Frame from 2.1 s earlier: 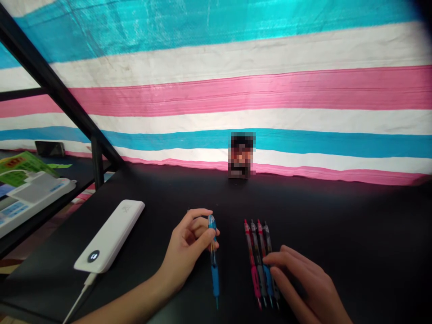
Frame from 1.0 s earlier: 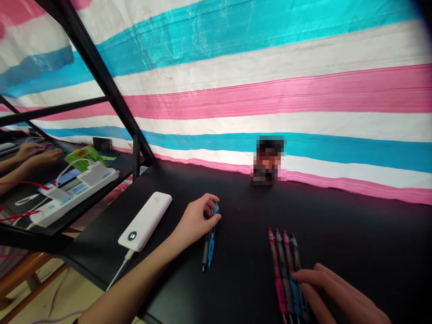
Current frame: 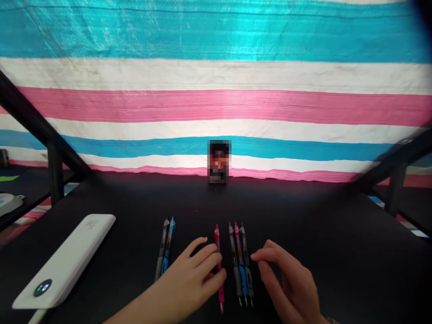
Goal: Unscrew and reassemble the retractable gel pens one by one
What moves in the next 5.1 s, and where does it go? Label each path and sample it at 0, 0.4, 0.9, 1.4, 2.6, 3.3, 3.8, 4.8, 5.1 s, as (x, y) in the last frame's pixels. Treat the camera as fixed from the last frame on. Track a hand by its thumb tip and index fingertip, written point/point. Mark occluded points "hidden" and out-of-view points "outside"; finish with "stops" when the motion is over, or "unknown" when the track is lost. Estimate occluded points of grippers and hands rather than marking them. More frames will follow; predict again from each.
pink gel pen: (219, 265) (213, 274) (215, 273) (218, 259) (215, 256) (215, 255) (216, 252) (219, 250) (216, 254)
left hand: (217, 270)/(225, 270) (211, 273)/(222, 272) (213, 274)/(213, 272) (202, 264)/(210, 252) (199, 253)/(205, 252) (199, 252)/(205, 251) (198, 248)/(202, 250) (193, 245)/(197, 248) (202, 251)/(202, 254)
right hand: (265, 261)/(255, 264) (239, 280)/(235, 285) (239, 268)/(236, 276) (249, 254)/(249, 272) (246, 249)/(252, 274) (243, 251)/(248, 266) (245, 253)/(251, 258) (257, 251)/(264, 259) (246, 257)/(246, 261)

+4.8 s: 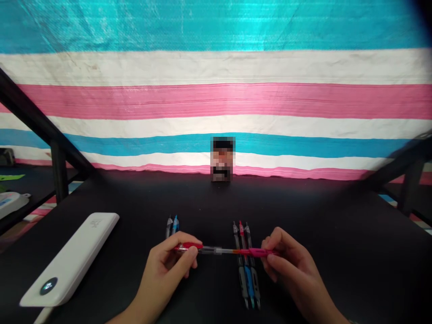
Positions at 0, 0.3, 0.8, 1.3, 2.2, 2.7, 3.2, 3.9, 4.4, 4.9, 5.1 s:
pink gel pen: (224, 250) (221, 255) (220, 262) (218, 258) (217, 259) (217, 261) (207, 250) (195, 273) (192, 273) (187, 261) (174, 256)
left hand: (198, 245)/(201, 248) (207, 252)/(207, 255) (205, 258)/(208, 259) (208, 252)/(206, 256) (204, 252)/(205, 256) (204, 253)/(208, 256) (195, 239)/(199, 239) (196, 237)/(194, 229) (196, 236)/(193, 226) (191, 230)/(187, 220) (186, 227)/(184, 217)
right hand: (265, 252)/(271, 261) (253, 258)/(252, 262) (252, 264)/(251, 278) (250, 263)/(246, 267) (246, 267)/(248, 272) (246, 268)/(256, 293) (251, 265)/(247, 277) (251, 261)/(247, 273) (249, 261)/(246, 272) (250, 264)/(246, 274) (250, 267)/(247, 276)

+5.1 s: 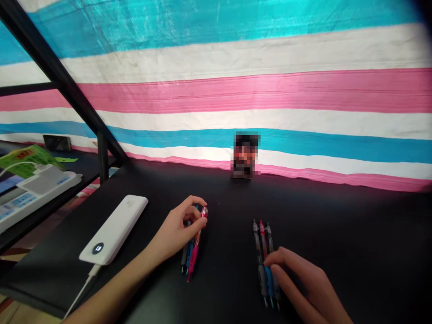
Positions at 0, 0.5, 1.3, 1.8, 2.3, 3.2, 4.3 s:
pink gel pen: (197, 242) (195, 241) (210, 214) stops
gray gel pen: (260, 261) (260, 261) (256, 258) (241, 269) (243, 261) (244, 244) (244, 247)
left hand: (209, 217)/(206, 208) (202, 217)/(203, 205) (245, 274)/(264, 268) (247, 276)/(250, 281) (233, 264)/(249, 262) (226, 240)/(229, 238) (226, 243)/(228, 240)
right hand: (273, 267)/(269, 275) (272, 269)/(269, 274) (289, 261)/(280, 260) (283, 262)/(274, 263) (264, 276)/(262, 285) (280, 250)/(277, 268) (274, 251)/(278, 264)

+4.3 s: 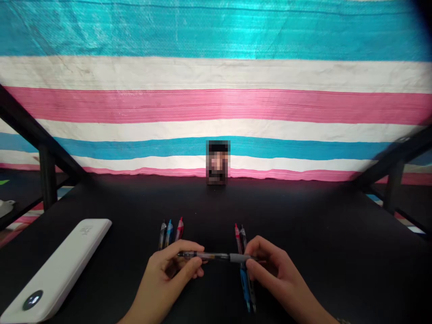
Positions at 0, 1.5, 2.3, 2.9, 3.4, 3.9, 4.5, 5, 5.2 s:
gray gel pen: (217, 257) (222, 246) (221, 251) (218, 262) (215, 257) stops
left hand: (200, 256)/(202, 252) (189, 239)/(189, 241) (195, 245)/(195, 248) (203, 258)/(202, 259) (200, 252)/(200, 256) (199, 251)/(200, 256) (200, 251)/(200, 254) stops
right hand: (244, 255)/(249, 267) (267, 251)/(269, 253) (257, 254)/(260, 257) (251, 261)/(250, 274) (247, 264)/(242, 259) (247, 262)/(246, 263) (245, 268)/(244, 271) (246, 266)/(251, 285) (245, 267)/(252, 287)

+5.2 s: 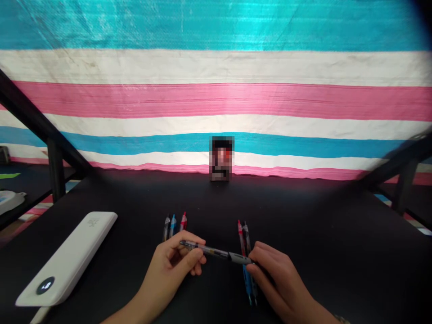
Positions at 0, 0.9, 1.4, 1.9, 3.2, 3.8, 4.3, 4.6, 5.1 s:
gray gel pen: (218, 253) (196, 246) (189, 272) (186, 272) (175, 247) (187, 235) (196, 226) stops
red gel pen with blue grip: (243, 252) (243, 252) (243, 252) (243, 252) (243, 252) (243, 252) (239, 269) (229, 251) (226, 262)
left hand: (205, 246)/(204, 246) (191, 230)/(194, 226) (195, 234)/(193, 222) (195, 233)/(192, 222) (188, 219)/(188, 205) (208, 240)/(220, 232) (234, 256)/(235, 257) (218, 248)/(230, 244) (222, 261)/(228, 259)
right hand: (248, 262)/(255, 281) (252, 261)/(244, 259) (249, 261)/(242, 260) (248, 261)/(241, 259) (249, 262)/(242, 258) (266, 241)/(261, 241) (268, 237)/(262, 241) (245, 256)/(250, 274) (247, 261)/(243, 271)

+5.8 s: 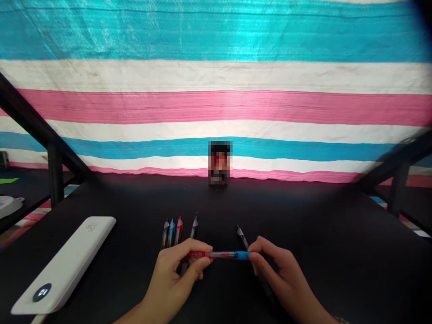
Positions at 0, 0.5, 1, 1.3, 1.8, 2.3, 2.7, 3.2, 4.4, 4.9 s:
red gel pen with blue grip: (220, 255) (222, 254) (221, 252) (221, 253) (220, 251) (222, 247) (225, 238) (224, 239) (220, 252) (219, 252)
left hand: (209, 255)/(214, 253) (204, 251)/(211, 250) (202, 251)/(208, 249) (202, 250)/(207, 247) (202, 247)/(206, 245) (200, 242)/(202, 244) (190, 235)/(192, 236) (190, 235)/(192, 237) (203, 247)/(204, 250) (202, 245)/(203, 249)
right hand: (248, 250)/(252, 269) (251, 250)/(253, 275) (248, 250)/(249, 263) (247, 253)/(251, 265) (249, 247)/(253, 270) (250, 251)/(252, 255) (267, 241)/(268, 245) (266, 242)/(269, 248) (251, 260)/(246, 253) (250, 259)/(248, 256)

